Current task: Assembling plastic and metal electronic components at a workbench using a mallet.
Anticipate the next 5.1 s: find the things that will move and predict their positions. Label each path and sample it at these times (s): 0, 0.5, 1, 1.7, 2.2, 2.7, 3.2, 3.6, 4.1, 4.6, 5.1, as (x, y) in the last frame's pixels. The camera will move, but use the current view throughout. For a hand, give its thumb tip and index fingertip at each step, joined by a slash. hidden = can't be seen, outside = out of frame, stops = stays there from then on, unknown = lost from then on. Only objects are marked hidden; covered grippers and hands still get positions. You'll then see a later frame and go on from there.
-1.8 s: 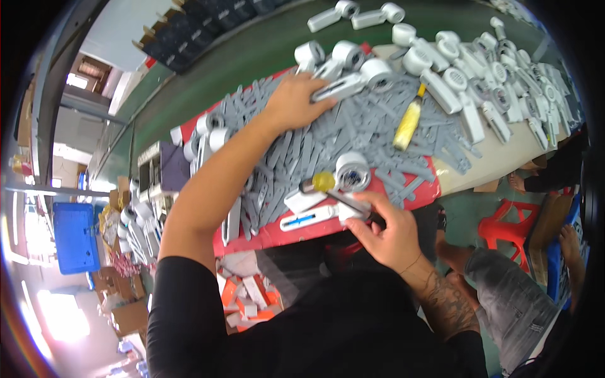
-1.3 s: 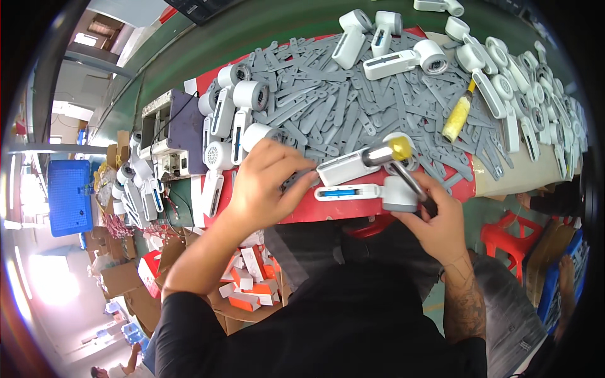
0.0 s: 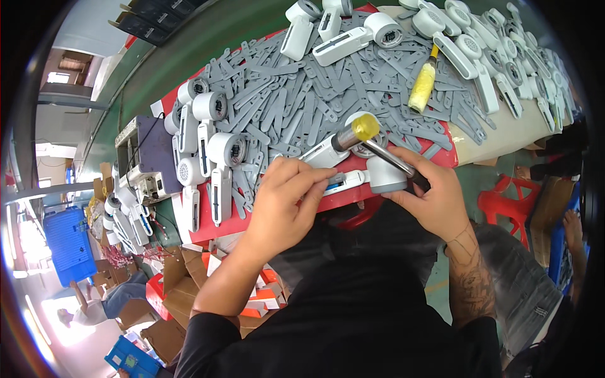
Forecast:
mallet with yellow tip: (378, 149) (377, 149) (390, 181) (357, 195) (328, 204) (398, 178) (434, 172) (465, 169) (399, 119) (395, 122) (398, 125)
white handheld fan: (363, 178) (369, 179) (361, 183) (343, 196) (340, 201) (308, 220) (221, 12) (254, 11) stops
white handheld fan: (333, 148) (333, 148) (333, 148) (333, 148) (333, 148) (333, 148) (333, 148) (333, 148) (359, 173) (353, 177) (354, 177)
grey plastic cover strip: (334, 179) (352, 178) (340, 186) (322, 192) (342, 185) (319, 206) hidden hidden hidden hidden hidden
bunch of grey plastic strips: hidden hidden hidden hidden hidden hidden hidden hidden hidden (285, 122) (302, 112)
left hand: (322, 182)/(332, 172) (346, 186)/(347, 176) (350, 190)/(345, 173) (322, 205)/(312, 166) (325, 204)/(296, 148) (309, 218)/(304, 195) (205, 28)/(206, 31) (319, 154)/(315, 128) (348, 190)/(350, 164) (298, 149)/(296, 128) (302, 124)/(303, 102)
right hand: (389, 195)/(393, 150) (396, 199)/(399, 154) (428, 212)/(421, 181) (408, 222)/(392, 194) (382, 222)/(361, 195) (418, 216)/(410, 185) (446, 209)/(445, 185) (445, 203)/(449, 188) (373, 180)/(394, 153) stops

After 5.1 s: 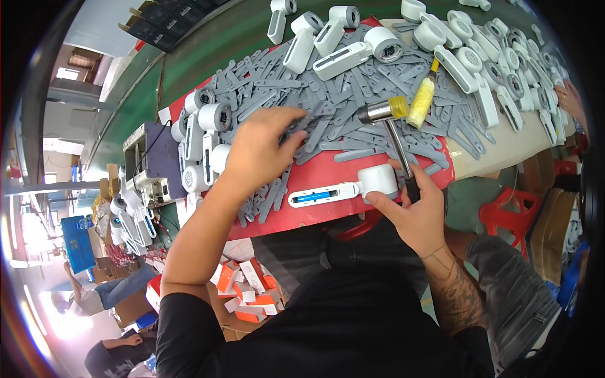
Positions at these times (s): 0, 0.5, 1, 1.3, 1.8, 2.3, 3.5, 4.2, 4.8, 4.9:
bunch of grey plastic strips: (301, 126) (273, 101) (261, 101) (266, 115) (266, 115) (289, 113) (247, 77) (241, 82) (282, 119) (282, 119)
left hand: (302, 137)/(303, 115) (270, 100)/(270, 76) (256, 108)/(253, 81) (258, 116)/(254, 106) (282, 126)/(279, 117) (307, 146)/(295, 84) (261, 72)/(250, 62) (246, 74)/(252, 67) (251, 107)/(249, 93) (254, 119)/(254, 108)

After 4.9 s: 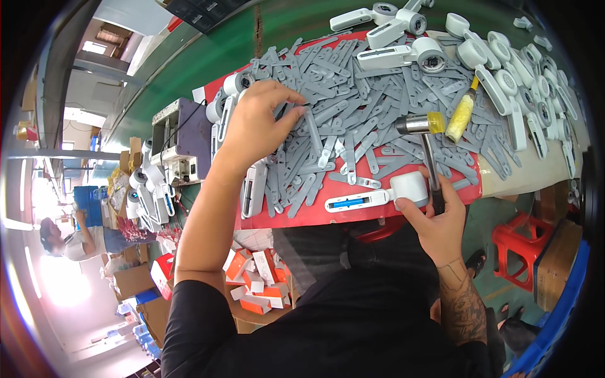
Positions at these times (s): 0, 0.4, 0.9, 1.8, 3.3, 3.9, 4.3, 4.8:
mallet with yellow tip: (427, 149) (429, 149) (422, 144) (408, 197) (359, 200) (506, 151) (490, 137) (484, 148)
white handheld fan: (383, 197) (383, 198) (388, 195) (385, 194) (365, 208) (353, 129) (304, 10) outside
white handheld fan: (396, 29) (396, 29) (396, 29) (396, 29) (396, 29) (396, 29) (396, 29) (501, 14)
grey plastic cover strip: (312, 130) (313, 132) (373, 193) (360, 196) (369, 191) (313, 133) hidden hidden
left hand: (297, 110)/(298, 99) (305, 136)/(313, 126) (365, 198)/(372, 188) (370, 199)/(365, 191) (351, 208)/(332, 165) (300, 143)/(296, 132) (270, 38)/(259, 36) (439, 20)/(431, 5)
right hand: (401, 201)/(419, 173) (402, 200)/(421, 172) (400, 200)/(420, 170) (442, 232)/(440, 206) (396, 233)/(387, 205) (517, 154)/(522, 167) (508, 145)/(516, 160) (504, 150)/(513, 166)

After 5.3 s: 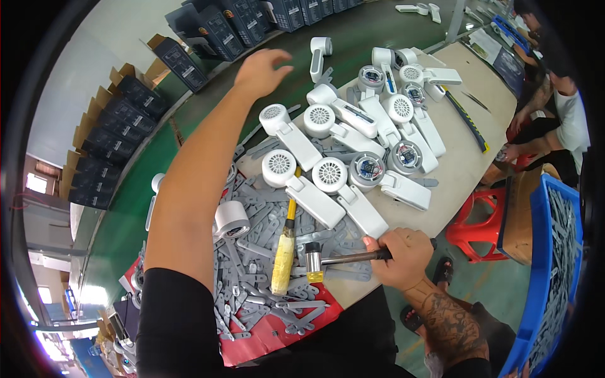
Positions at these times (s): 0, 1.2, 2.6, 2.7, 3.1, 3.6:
small bunch of grey plastic strips: (291, 111) (302, 95) (276, 118) (281, 116) (263, 104) (236, 191)
left hand: (290, 72)/(287, 60) (301, 110)/(282, 100) (283, 127)/(273, 105) (288, 123)/(280, 105) (272, 111)/(262, 112) (259, 199)/(248, 186)

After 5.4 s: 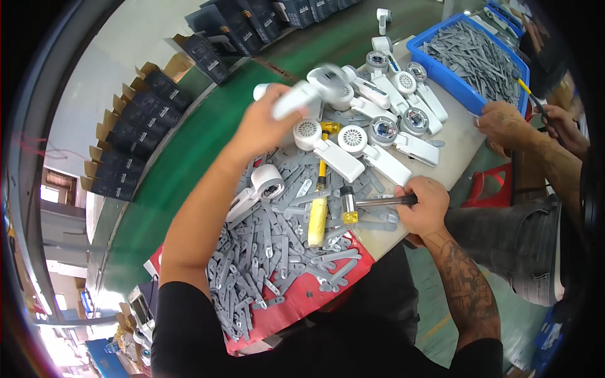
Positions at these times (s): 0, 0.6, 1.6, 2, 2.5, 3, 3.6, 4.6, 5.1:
mallet with yellow tip: (371, 202) (363, 201) (381, 195) (418, 259) (313, 258) (378, 241) (400, 237) (336, 164) (310, 176)
white handheld fan: (261, 94) (252, 87) (305, 52) stops
white handheld fan: (312, 94) (338, 129) stops
left hand: (301, 101)/(289, 89) (263, 94)/(263, 98) (227, 334)/(226, 337) (247, 315)/(236, 313) (254, 315)/(242, 313) (251, 325)/(250, 326) (249, 323)/(246, 321) (254, 323)/(251, 325) (250, 334)/(246, 337)
right hand: (401, 192)/(412, 195) (402, 192)/(412, 195) (399, 183)/(414, 189) (405, 249)/(412, 250) (341, 255)/(338, 242) (389, 233)/(399, 223) (401, 231)/(413, 208) (333, 207)/(361, 189) (327, 202)/(351, 181)

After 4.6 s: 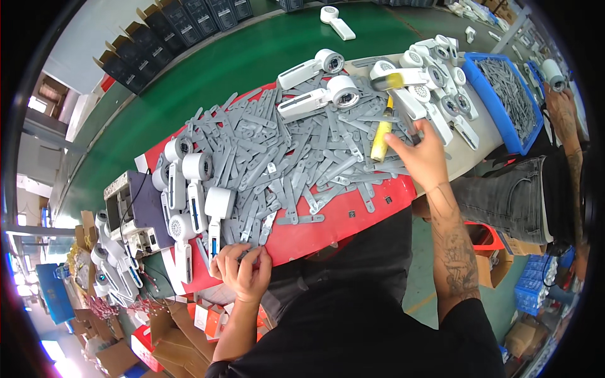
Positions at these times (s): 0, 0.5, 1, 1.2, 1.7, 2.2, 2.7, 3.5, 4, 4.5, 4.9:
mallet with yellow tip: (399, 104) (371, 107) (429, 88) (455, 80) (488, 93) (465, 100) (427, 146) (402, 134) (387, 127) (395, 122) (420, 134)
white handheld fan: (311, 69) (311, 69) (311, 69) (311, 69) (311, 69) (311, 69) (311, 69) (311, 69) (297, 53) (283, 37) (320, 252)
yellow-handled screwdriver: (383, 134) (385, 138) (427, 133) (439, 119) (488, 116) (486, 109) stops
left hand: (257, 252)/(257, 252) (253, 264)/(251, 266) (250, 256)/(249, 255) (250, 254)/(248, 255) (249, 250)/(249, 251) (247, 242)/(242, 244) (223, 250)/(165, 201) (108, 312)/(75, 310) (260, 45)/(252, 25) (249, 58)/(246, 51) (301, 260)/(312, 238)
right hand: (386, 138)/(409, 134) (379, 134)/(405, 124) (421, 132)/(433, 118) (441, 129)/(444, 113) (482, 121)/(486, 112) (477, 119)/(485, 122) (440, 128)/(448, 144) (442, 139)/(446, 144) (406, 127)/(414, 131) (410, 122)/(423, 128) (431, 125)/(445, 140)

